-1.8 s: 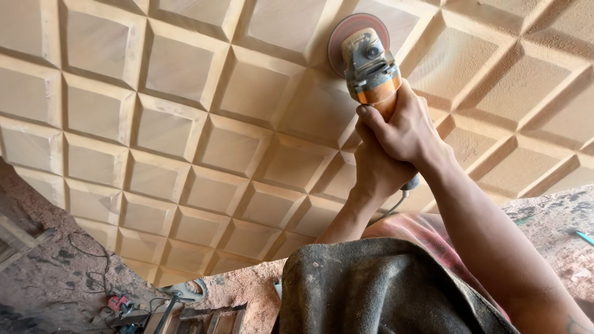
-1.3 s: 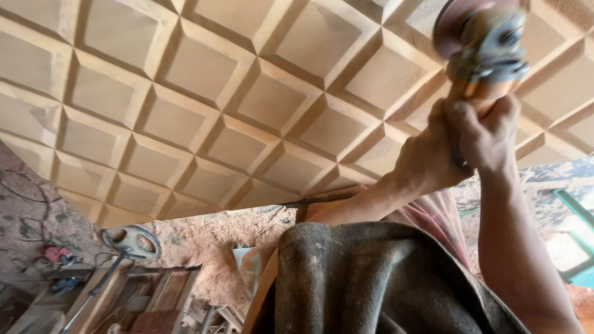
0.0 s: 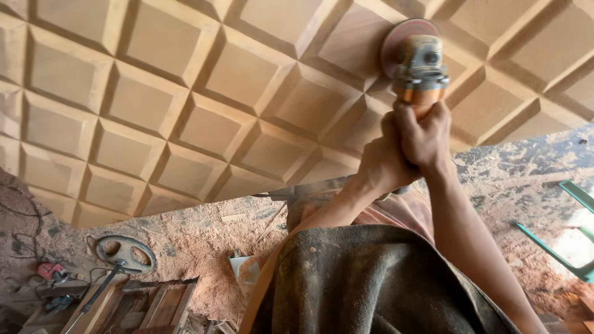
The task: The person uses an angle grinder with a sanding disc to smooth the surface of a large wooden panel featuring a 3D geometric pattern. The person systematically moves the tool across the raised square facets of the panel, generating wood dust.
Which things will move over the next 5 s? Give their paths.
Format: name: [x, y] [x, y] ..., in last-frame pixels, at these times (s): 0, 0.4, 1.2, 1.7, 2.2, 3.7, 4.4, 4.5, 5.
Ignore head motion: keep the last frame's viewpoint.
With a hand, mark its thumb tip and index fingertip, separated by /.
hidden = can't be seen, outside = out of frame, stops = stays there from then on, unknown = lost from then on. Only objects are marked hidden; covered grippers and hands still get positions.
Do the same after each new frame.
orange angle grinder with sanding disc: [420, 85] [393, 78] [440, 58] [424, 64] [437, 67] [433, 82] [430, 77] [441, 76] [467, 84]
left hand: [425, 155]/[404, 120] [419, 149]/[399, 115] [439, 135]/[427, 102] [430, 143]/[419, 111] [436, 149]/[428, 120] [453, 160]/[440, 127] [441, 152]/[429, 117] [444, 150]/[431, 116] [459, 152]/[444, 117]
right hand: [399, 104]/[396, 105] [382, 100]/[392, 83] [427, 73]/[434, 67] [410, 84]/[420, 79] [424, 87]/[435, 82] [428, 101]/[438, 82] [420, 94]/[433, 83] [425, 89]/[440, 87] [451, 101]/[462, 89]

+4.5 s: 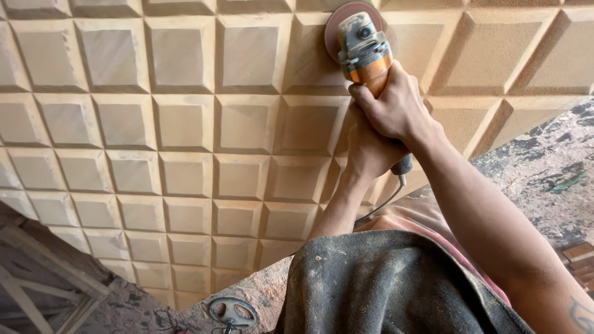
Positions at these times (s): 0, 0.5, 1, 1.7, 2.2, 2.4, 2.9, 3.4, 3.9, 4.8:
orange angle grinder with sanding disc: [368, 63] [395, 59] [360, 105] [400, 67] [405, 74] [384, 103] [380, 109] [376, 109] [371, 99] [392, 80]
left hand: [411, 129]/[383, 101] [429, 124]/[398, 95] [424, 152]/[397, 126] [438, 133]/[419, 107] [440, 141]/[423, 116] [439, 160]/[420, 136] [447, 158]/[429, 132] [448, 156]/[424, 131] [450, 142]/[419, 117] [443, 144]/[403, 111]
right hand: [352, 87]/[375, 73] [378, 88]/[391, 67] [355, 129]/[368, 97] [385, 92]/[400, 73] [393, 100]/[406, 81] [379, 127]/[393, 105] [383, 133]/[392, 96] [378, 132]/[391, 107] [378, 122]/[389, 95] [383, 113]/[387, 96]

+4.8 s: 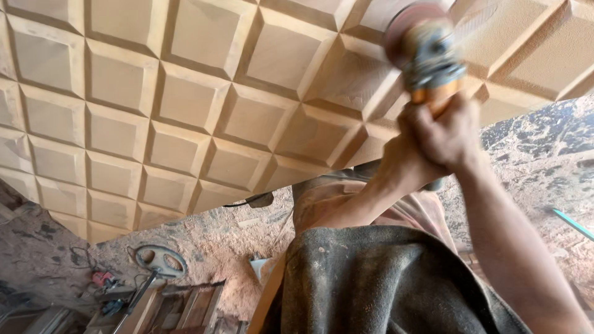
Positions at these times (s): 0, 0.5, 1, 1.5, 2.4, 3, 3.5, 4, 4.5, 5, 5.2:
orange angle grinder with sanding disc: [434, 80] [412, 85] [412, 74] [424, 84] [410, 91] [391, 99] [394, 92] [418, 88] [421, 103] [432, 81] [409, 90]
left hand: [456, 156]/[427, 115] [441, 162]/[410, 121] [432, 157]/[404, 114] [440, 162]/[414, 119] [433, 167]/[404, 127] [434, 176]/[406, 134] [438, 169]/[408, 129] [431, 164]/[406, 126] [441, 177]/[424, 143] [445, 163]/[428, 125] [453, 157]/[436, 122]
right hand: [419, 108]/[423, 94] [394, 111]/[403, 97] [393, 98]/[407, 88] [402, 105]/[409, 94] [393, 112]/[399, 104] [383, 122]/[394, 104] [383, 116]/[393, 98] [395, 116]/[403, 108] [406, 124]/[412, 116] [416, 104]/[415, 101] [405, 110]/[412, 85]

